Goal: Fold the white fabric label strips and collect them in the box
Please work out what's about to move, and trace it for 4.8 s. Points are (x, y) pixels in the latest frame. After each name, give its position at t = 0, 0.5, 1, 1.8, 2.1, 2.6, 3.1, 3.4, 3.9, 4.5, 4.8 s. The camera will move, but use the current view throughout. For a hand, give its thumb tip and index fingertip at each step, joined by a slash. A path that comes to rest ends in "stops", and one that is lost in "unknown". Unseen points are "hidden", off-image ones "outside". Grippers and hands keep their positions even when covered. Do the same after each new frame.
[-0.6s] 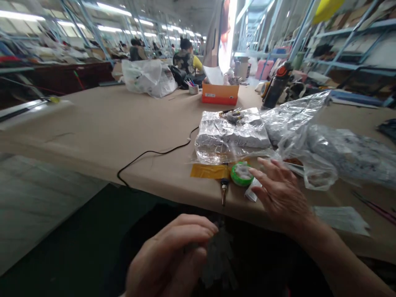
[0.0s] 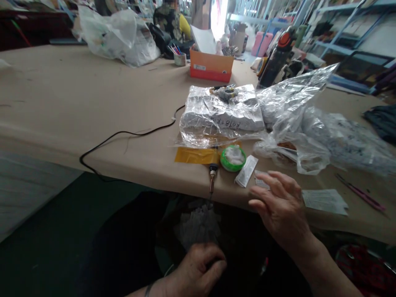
bunch of white label strips: (247, 171) (248, 181) (245, 228) (254, 234) (251, 241) (252, 240) (254, 246) (246, 248) (233, 249) (235, 281) outside
left hand: (223, 263)/(227, 271) (245, 217)/(250, 228) (251, 209)/(256, 214) (264, 226)/(269, 227) (261, 226)/(265, 226) (255, 224)/(259, 225) (258, 230)/(262, 232) (258, 234)/(261, 235) (243, 229)/(246, 233) (252, 260)/(258, 267) (252, 282)/outside
right hand: (251, 199)/(253, 194) (254, 206)/(248, 207) (270, 206)/(270, 187) (262, 238)/(255, 238) (258, 246)/(250, 247) (306, 221)/(316, 202) (327, 226)/(323, 219) (252, 246)/(243, 247) (241, 255)/(230, 255) (254, 279)/(228, 242) (253, 296)/(232, 274)

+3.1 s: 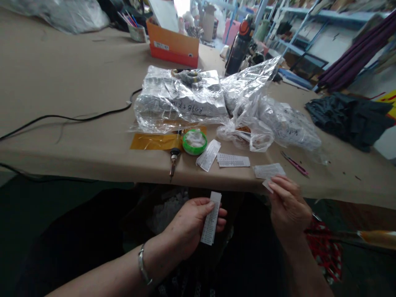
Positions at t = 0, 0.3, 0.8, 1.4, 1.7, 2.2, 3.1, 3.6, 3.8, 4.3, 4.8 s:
bunch of white label strips: (211, 218) (202, 220) (190, 223) (188, 248) (181, 269) (171, 285) (164, 277) (165, 217) (166, 201) (168, 194) (169, 190)
left hand: (218, 204)/(221, 205) (214, 206)/(217, 207) (199, 204)/(204, 208) (205, 228)/(212, 233) (204, 245)/(207, 261) (193, 260)/(197, 276) (187, 249)/(187, 269) (173, 213)/(181, 212) (168, 197)/(175, 199) (166, 191)/(174, 195) (166, 188)/(174, 191)
right hand: (269, 191)/(265, 185) (212, 218)/(202, 221) (202, 228)/(191, 230) (207, 243)/(189, 219) (205, 256)/(190, 245) (197, 264)/(190, 234) (188, 242)/(189, 242) (176, 206)/(179, 213) (174, 196)/(176, 199) (175, 190)/(177, 193) (176, 187)/(177, 189)

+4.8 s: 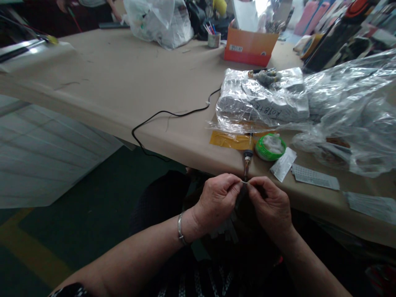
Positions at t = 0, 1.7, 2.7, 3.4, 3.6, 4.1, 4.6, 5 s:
pink tweezers: hidden (308, 206) (249, 196) (255, 189) (251, 189) (243, 187) (255, 186) (254, 187)
left hand: (241, 185)/(245, 190) (229, 152)/(238, 149) (238, 150)/(252, 147) stops
right hand: (248, 187)/(247, 188) (323, 220)/(311, 206) (274, 199)/(258, 193) (262, 196)/(254, 193) (256, 196)/(252, 198) (242, 194)/(236, 195) (255, 197)/(250, 190) (254, 198)/(248, 188)

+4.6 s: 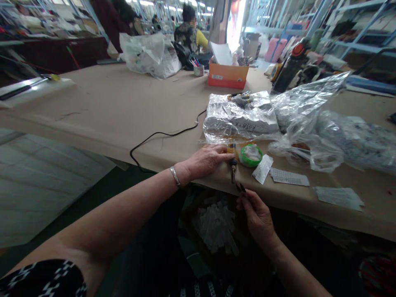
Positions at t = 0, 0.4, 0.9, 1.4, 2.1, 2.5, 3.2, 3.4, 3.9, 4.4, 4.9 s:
pink tweezers: (241, 191) (240, 191) (240, 212) outside (390, 200) stops
bunch of white label strips: hidden hidden hidden hidden (262, 169) (264, 170) (252, 213) (250, 218) (261, 220) (261, 223) (257, 226)
left hand: (224, 161)/(235, 158) (224, 162)/(235, 159) (223, 159)/(236, 157) (194, 191)/(204, 186) (207, 237)/(215, 233) (231, 238)/(237, 239) (258, 205)/(261, 206) (258, 208)/(260, 209) (271, 211)/(273, 214) (272, 214)/(273, 219) (264, 212)/(270, 220)
right hand: (243, 201)/(239, 195) (242, 202)/(236, 193) (261, 213)/(248, 203) outside (281, 164)/(281, 164) (265, 190)/(261, 183) (277, 199)/(280, 181) (284, 198)/(280, 186) (272, 230)/(265, 231) (266, 238)/(259, 237) (329, 211)/(331, 197)

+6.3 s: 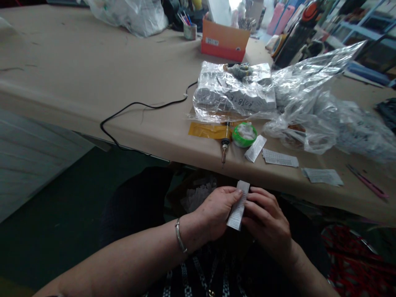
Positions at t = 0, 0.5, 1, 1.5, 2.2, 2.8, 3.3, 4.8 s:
bunch of white label strips: (238, 205) (239, 231) (227, 240) (225, 253) (219, 236) (220, 185) (221, 176) hidden
bunch of white label strips: hidden hidden hidden hidden hidden hidden (253, 148) (254, 157)
left hand: (250, 192)/(250, 198) (257, 216)/(254, 233) (243, 226)/(241, 243) (246, 242)/(245, 253) (235, 220)/(232, 241) (220, 184)/(224, 184) (218, 173)/(222, 177) (235, 185)/(238, 191)
right hand: (249, 215)/(247, 204) (251, 230)/(239, 214) (240, 232)/(233, 207) (236, 240)/(228, 223) (228, 216)/(229, 221) (223, 182)/(224, 186) (226, 175)/(225, 176) (256, 182)/(250, 180)

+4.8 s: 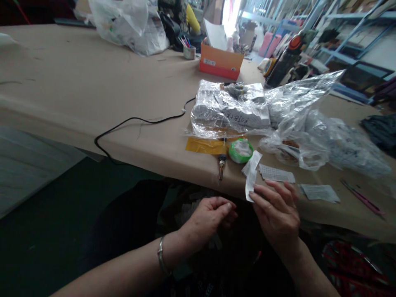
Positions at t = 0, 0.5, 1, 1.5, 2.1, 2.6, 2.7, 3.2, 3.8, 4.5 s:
bunch of white label strips: (252, 176) (237, 214) (250, 216) (243, 222) (243, 228) (238, 225) (238, 225) (239, 232) (237, 267) (230, 264)
left hand: (233, 205)/(237, 211) (242, 201)/(245, 204) (254, 206)/(256, 210) (250, 208)/(252, 212) (249, 214)/(252, 220) (246, 215)/(245, 218) (245, 215)/(244, 219) (246, 215)/(252, 222) (255, 253)/(254, 269) (250, 249)/(249, 262)
right hand: (254, 201)/(249, 199) (266, 194)/(270, 179) (262, 221)/(255, 220) (265, 225)/(260, 215) (310, 217)/(309, 210) (244, 241)/(235, 239) (244, 242)/(235, 240) (259, 235)/(256, 215) (253, 263)/(241, 247) (241, 250)/(235, 229)

